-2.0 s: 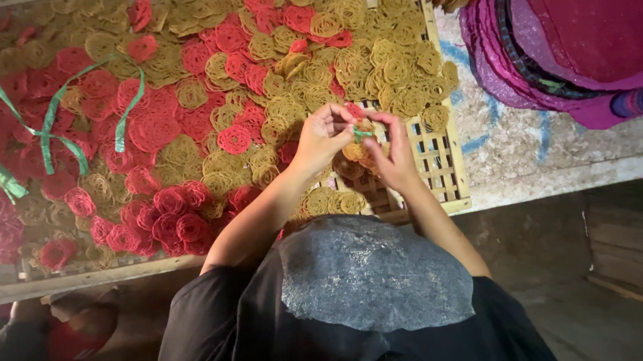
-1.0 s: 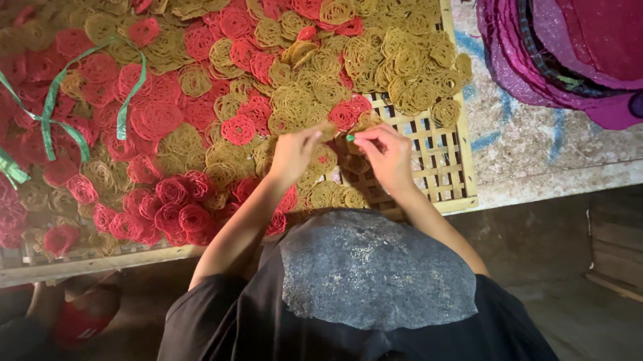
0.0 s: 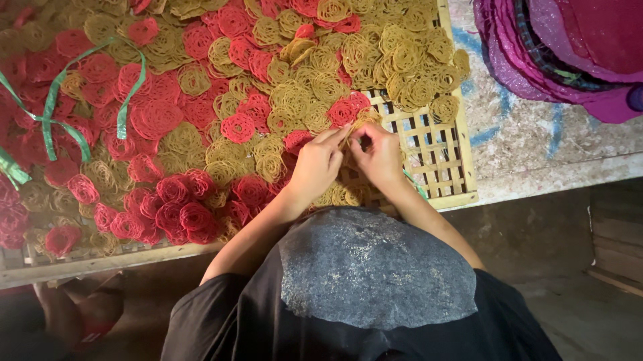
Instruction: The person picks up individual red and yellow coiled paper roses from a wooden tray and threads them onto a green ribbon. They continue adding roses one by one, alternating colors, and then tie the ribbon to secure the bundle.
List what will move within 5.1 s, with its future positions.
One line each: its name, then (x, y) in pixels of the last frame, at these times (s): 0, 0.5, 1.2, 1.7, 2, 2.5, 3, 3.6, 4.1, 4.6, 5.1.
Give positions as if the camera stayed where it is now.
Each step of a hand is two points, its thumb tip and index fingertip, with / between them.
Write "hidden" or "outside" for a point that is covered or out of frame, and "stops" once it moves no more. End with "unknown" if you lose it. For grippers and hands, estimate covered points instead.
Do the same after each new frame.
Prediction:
green ribbon strung with roses: (358, 156) (371, 149) (355, 144) (345, 144) (349, 144) (350, 143) (356, 145) (354, 147) (352, 148) (355, 145) (355, 142)
yellow coiled rose: hidden hidden hidden (323, 126) (338, 130) (343, 124) (352, 138) hidden hidden hidden hidden
yellow coiled rose: hidden hidden hidden hidden hidden hidden hidden hidden (320, 144) (342, 131) (343, 137)
left hand: (337, 147)/(346, 126) (344, 129)/(349, 123) (306, 128)/(304, 110) (319, 129)/(312, 118) (334, 135)/(333, 124) (337, 132)/(339, 121) (347, 123)/(349, 117) (344, 126)/(345, 121) (318, 150)/(313, 139) (332, 138)/(335, 122) (335, 122)/(337, 116)
right hand: (351, 140)/(355, 137) (380, 133)/(376, 131) (359, 131)/(357, 128) (344, 136)/(342, 131) (349, 134)/(348, 128) (352, 132)/(351, 128) (370, 131)/(361, 114) (353, 128)/(353, 122) (352, 142)/(347, 137) (347, 139)/(344, 131) (371, 134)/(360, 119)

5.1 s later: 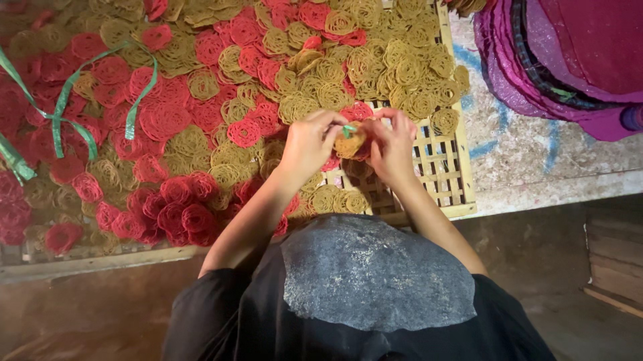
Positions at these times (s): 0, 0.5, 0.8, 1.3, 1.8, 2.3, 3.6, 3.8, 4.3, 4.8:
green ribbon strung with roses: (360, 148) (351, 155) (348, 154) (345, 157) (355, 156) (348, 155) (348, 155) (345, 159) stops
red coiled rose: (243, 132) (243, 132) (241, 138) (297, 133) (336, 133) (341, 142) hidden hidden hidden hidden
red coiled rose: hidden hidden hidden hidden hidden hidden (312, 141) (319, 134) (329, 140) (329, 139)
left hand: (341, 129)/(344, 123) (342, 137)/(331, 132) (292, 134)/(281, 118) (299, 132)/(296, 117) (331, 129)/(335, 109) (334, 137)/(338, 129) (311, 148)/(311, 137) (310, 135)/(312, 128) (324, 143)/(321, 137) (323, 141)/(322, 137)
right hand: (375, 142)/(366, 127) (350, 143)/(350, 138) (351, 140)/(350, 137) (337, 146)/(334, 140) (345, 145)/(347, 137) (346, 140)/(348, 128) (349, 140)/(349, 137) (338, 146)/(338, 141) (341, 144)/(342, 139) (336, 147)/(339, 144)

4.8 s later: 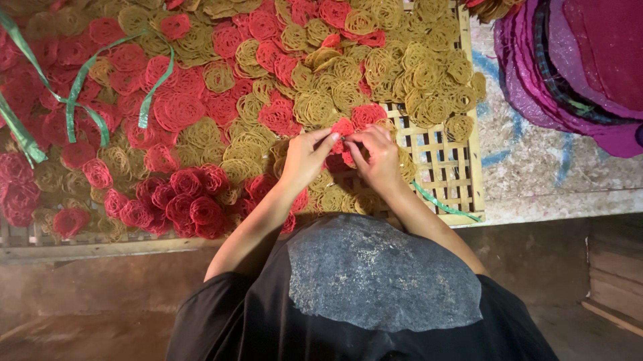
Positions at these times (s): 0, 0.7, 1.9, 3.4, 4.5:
green ribbon strung with roses: (358, 158) (358, 159) (355, 153) (359, 145) (472, 150)
left hand: (336, 136)/(334, 132) (334, 142)/(341, 132) (338, 128)/(335, 125) (338, 131)/(340, 124) (444, 83)/(443, 74)
right hand: (348, 142)/(351, 140) (352, 146)/(353, 139) (347, 133)/(348, 125) (384, 149)/(383, 128) (499, 161)/(493, 160)

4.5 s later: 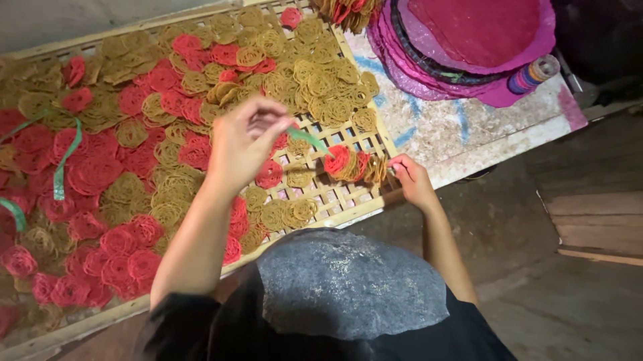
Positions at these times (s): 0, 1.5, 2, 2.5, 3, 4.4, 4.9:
green ribbon strung with roses: (357, 165) (351, 177) (352, 178) (345, 180) (344, 175) (356, 180) (347, 179)
yellow coiled rose: hidden hidden hidden (221, 139) (267, 168) (304, 173) hidden
left hand: (287, 123)/(286, 115) (274, 196)/(275, 193) (275, 196)/(277, 194) (243, 148)/(229, 137) (258, 165)/(260, 158) (266, 171)/(268, 165) (277, 175)/(273, 169)
right hand: (397, 164)/(392, 164) (279, 199)/(273, 186) (282, 199)/(280, 191) (286, 182)/(284, 179) (280, 171)/(282, 168) (317, 169)/(305, 164) (281, 178)/(280, 169)

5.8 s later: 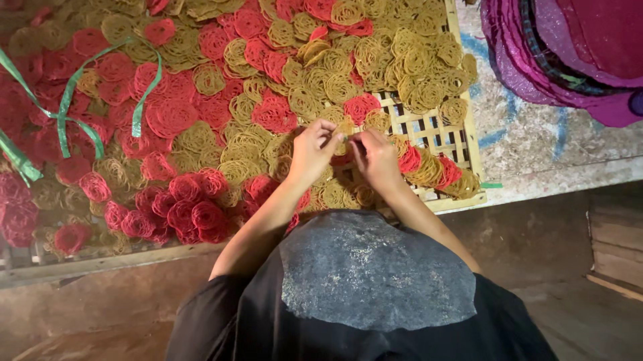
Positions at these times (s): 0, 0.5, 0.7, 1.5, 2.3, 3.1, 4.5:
yellow coiled rose: (343, 135) (361, 154) (388, 152) hidden hidden hidden hidden
yellow coiled rose: hidden hidden hidden (303, 106) (343, 143) (352, 146) hidden
left hand: (340, 135)/(336, 130) (354, 151)/(356, 148) (359, 147)/(360, 143) (305, 113)/(295, 99) (337, 136)/(334, 137) (348, 147)/(351, 140) (346, 118)/(339, 116)
right hand: (351, 142)/(355, 140) (371, 150)/(364, 137) (401, 154)/(393, 143) (363, 154)/(360, 150) (354, 149)/(355, 144) (361, 152)/(362, 137) (372, 137)/(370, 131)

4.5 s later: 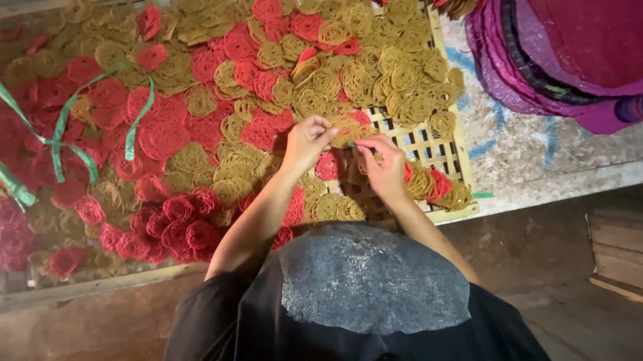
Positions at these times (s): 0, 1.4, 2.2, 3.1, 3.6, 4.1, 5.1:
yellow coiled rose: (345, 131) (363, 159) hidden hidden hidden hidden hidden
yellow coiled rose: hidden hidden (317, 105) (340, 154) (349, 163) (365, 166) hidden
left hand: (335, 129)/(329, 128) (345, 149)/(346, 145) (316, 111)/(306, 101) (341, 146)/(338, 145) (342, 155)/(345, 151) (347, 150)/(348, 146) (314, 115)/(307, 92)
right hand: (361, 147)/(358, 141) (360, 162)/(365, 144) (359, 152)/(361, 149) (346, 157)/(352, 153) (357, 159)/(356, 150) (349, 167)/(359, 140) (354, 149)/(356, 148)

